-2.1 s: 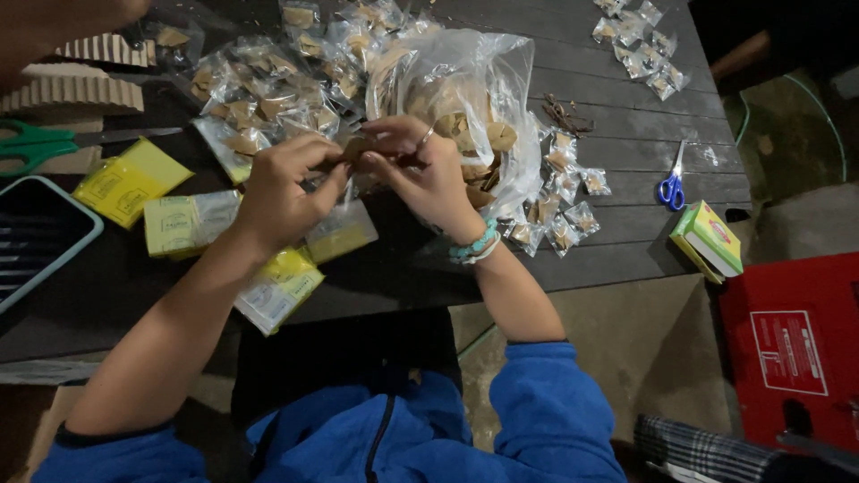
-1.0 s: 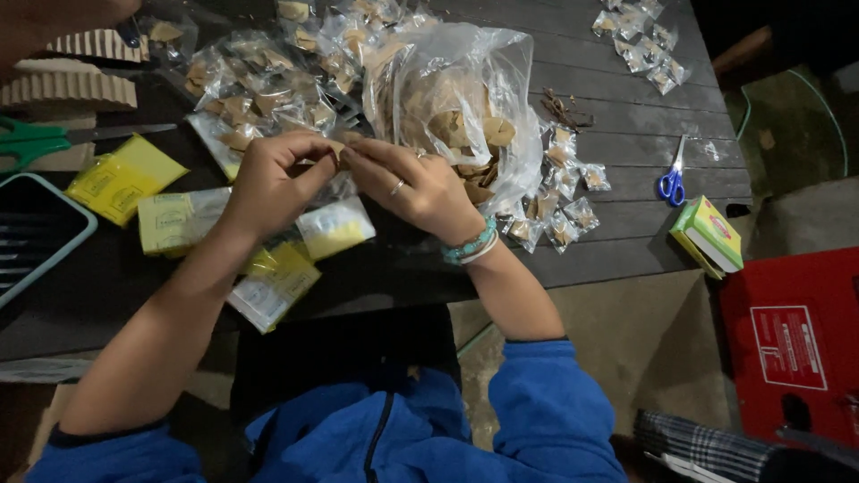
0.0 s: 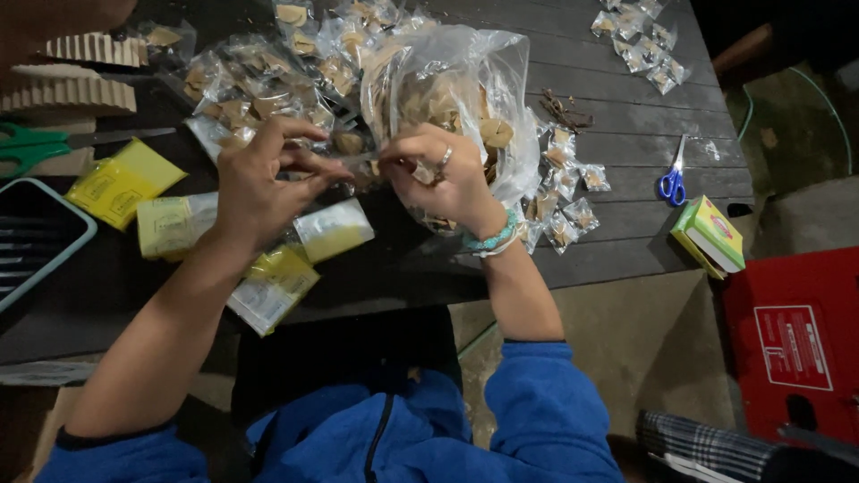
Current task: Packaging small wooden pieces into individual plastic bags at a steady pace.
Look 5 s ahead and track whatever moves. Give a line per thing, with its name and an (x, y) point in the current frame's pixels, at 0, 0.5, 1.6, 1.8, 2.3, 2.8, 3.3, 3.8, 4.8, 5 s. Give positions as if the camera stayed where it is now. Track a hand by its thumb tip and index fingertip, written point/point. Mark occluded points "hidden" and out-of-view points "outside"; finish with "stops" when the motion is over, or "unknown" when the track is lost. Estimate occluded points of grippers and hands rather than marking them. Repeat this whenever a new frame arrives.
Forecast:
small clear plastic bag: (357, 170) (347, 164) (341, 164) (340, 160) (369, 162) (366, 170) (368, 176) (364, 174) stops
thin brown piece: (376, 165) (359, 159) (367, 159) (368, 155) (382, 152) (378, 159) hidden hidden hidden (365, 179)
left hand: (343, 165)/(322, 136) (336, 168)/(335, 148) (367, 200)/(344, 131) (385, 206)/(360, 134) (359, 169)/(367, 132) (352, 161)/(364, 142) (364, 170)/(378, 140) (374, 193)/(369, 122) (355, 156)/(367, 155) (363, 162)/(372, 156)
right hand: (384, 162)/(384, 156) (371, 157)/(369, 150) (374, 160)/(374, 147) (377, 161)/(378, 143) (383, 150)/(385, 133) (388, 156)/(388, 151) (378, 157)/(369, 146) (352, 190)/(345, 171) (368, 156)/(367, 145) (373, 155)/(368, 144)

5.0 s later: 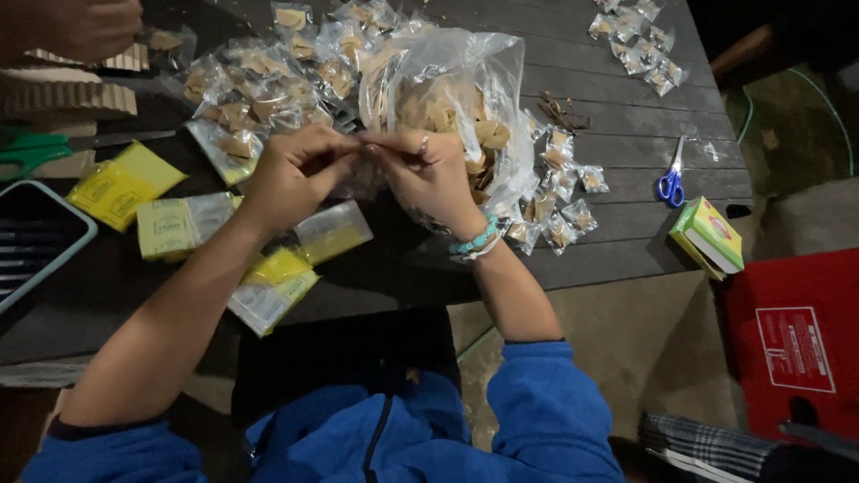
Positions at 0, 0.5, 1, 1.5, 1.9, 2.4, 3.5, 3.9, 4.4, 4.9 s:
left hand: (358, 159)/(367, 152) (347, 144)/(355, 137) (349, 161)/(356, 146) (336, 173)/(345, 175) (346, 157)/(344, 141) (346, 149)/(348, 141) (351, 149)/(350, 157) (353, 168)/(349, 163) (339, 155)/(344, 156) (345, 150)/(350, 149)
right hand: (367, 150)/(362, 140) (367, 150)/(363, 139) (365, 162)/(367, 146) (378, 180)/(373, 173) (370, 182)/(360, 174) (363, 160)/(363, 150) (362, 166)/(365, 160) (361, 171)/(363, 163) (368, 158)/(369, 155) (366, 156)/(364, 149)

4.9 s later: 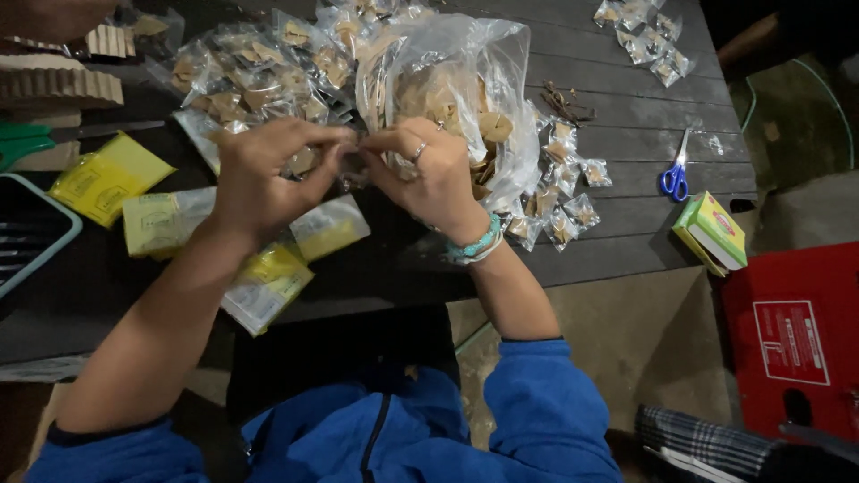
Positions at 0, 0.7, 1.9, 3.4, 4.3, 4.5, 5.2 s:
small clear plastic bag: hidden hidden hidden (340, 221) (341, 207) (339, 201) (361, 184)
left hand: (342, 146)/(348, 145) (340, 150)/(344, 149) (217, 86)/(210, 83) (344, 272)/(339, 190) (337, 249)/(342, 178) (350, 228)/(351, 163) (361, 181)/(360, 143)
right hand: (365, 152)/(363, 145) (358, 159)/(356, 153) (343, 190)/(335, 182) (356, 213)/(351, 196) (351, 208)/(359, 192) (365, 183)/(357, 171) (358, 172)/(364, 156)

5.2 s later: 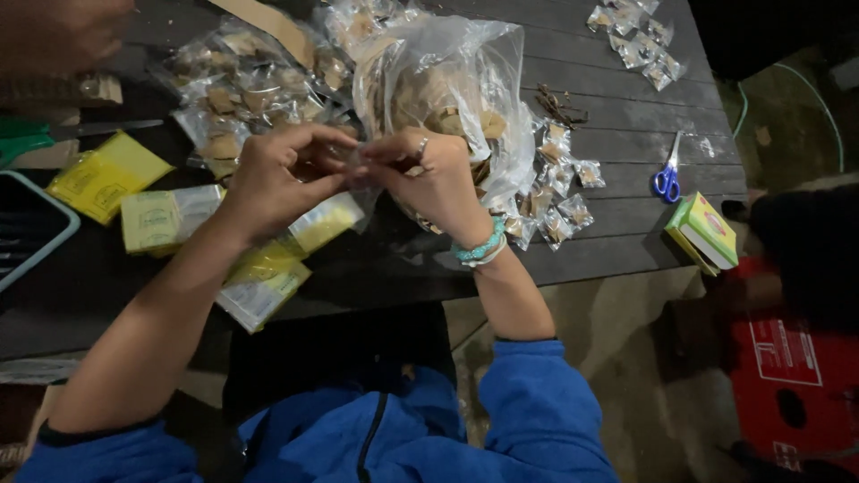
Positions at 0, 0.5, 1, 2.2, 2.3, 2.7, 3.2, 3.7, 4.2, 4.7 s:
small clear plastic bag: (357, 181) (364, 185) (370, 184) (363, 185) (360, 182) (360, 182) (353, 164) (352, 152) (327, 168) (318, 169)
thin brown piece: hidden hidden hidden hidden hidden hidden (484, 82) (390, 117) (344, 144) (332, 147)
left hand: (357, 178)/(355, 141) (364, 171)/(360, 174) (367, 194)/(354, 183) (365, 194)/(346, 180) (363, 191)/(346, 181) (364, 192)/(347, 178) (349, 173)/(337, 155) (336, 148)/(347, 138) (329, 150)/(328, 151) (319, 141)/(316, 149)
right hand: (354, 169)/(360, 153) (439, 160)/(445, 129) (496, 147)/(485, 144) (397, 104)/(404, 102) (393, 98)/(408, 85) (472, 89)/(455, 64) (505, 77)/(509, 57) (421, 148)/(412, 142) (352, 194)/(347, 189) (352, 186)/(349, 189)

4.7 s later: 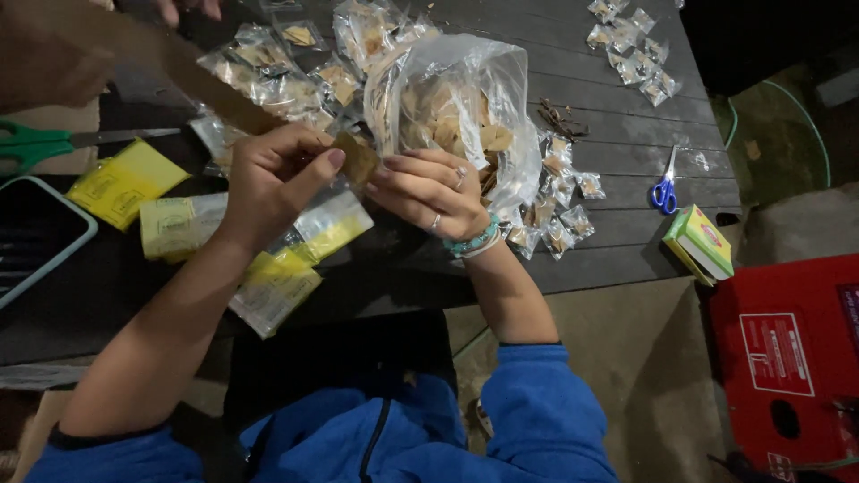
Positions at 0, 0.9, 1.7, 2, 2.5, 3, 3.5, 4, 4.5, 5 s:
small clear plastic bag: (338, 178) (350, 176) (363, 167) (365, 166) (365, 171) (357, 169) (345, 167) (340, 161) (347, 160) (356, 160)
thin brown piece: (354, 158) (355, 150) (373, 144) (383, 154) (373, 166) (364, 164) hidden hidden hidden (356, 175)
left hand: (341, 152)/(336, 159) (353, 152)/(349, 163) (345, 160)/(357, 150) (353, 157)/(311, 133) (363, 159)/(329, 147) (356, 154)/(330, 143) (348, 147)/(326, 125) (358, 175)/(367, 131) (369, 177)/(368, 128) (361, 164)/(365, 160)
right hand: (375, 196)/(372, 198) (366, 165)/(369, 144) (375, 146)/(375, 136) (388, 156)/(392, 151) (372, 166)/(374, 164) (361, 167)/(352, 156) (356, 158)/(360, 148) (365, 161)/(359, 143) (367, 168)/(355, 157) (364, 160)/(367, 136)

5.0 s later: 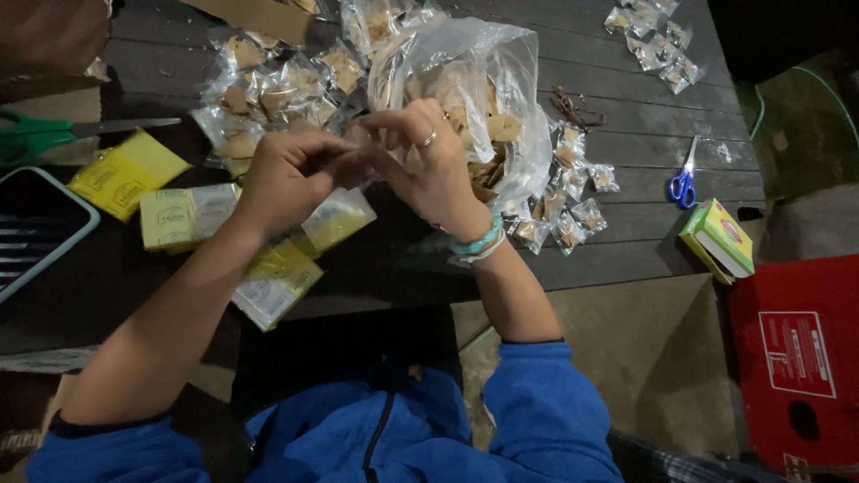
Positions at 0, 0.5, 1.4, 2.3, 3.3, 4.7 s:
left hand: (361, 155)/(365, 150) (366, 160)/(358, 123) (349, 138)/(351, 132) (338, 173)/(351, 163) (350, 138)/(350, 140) (351, 153)/(351, 153)
right hand: (363, 151)/(367, 126) (370, 164)/(370, 114) (370, 146)/(366, 139) (365, 152)/(362, 131) (370, 149)/(360, 140) (371, 154)/(368, 148)

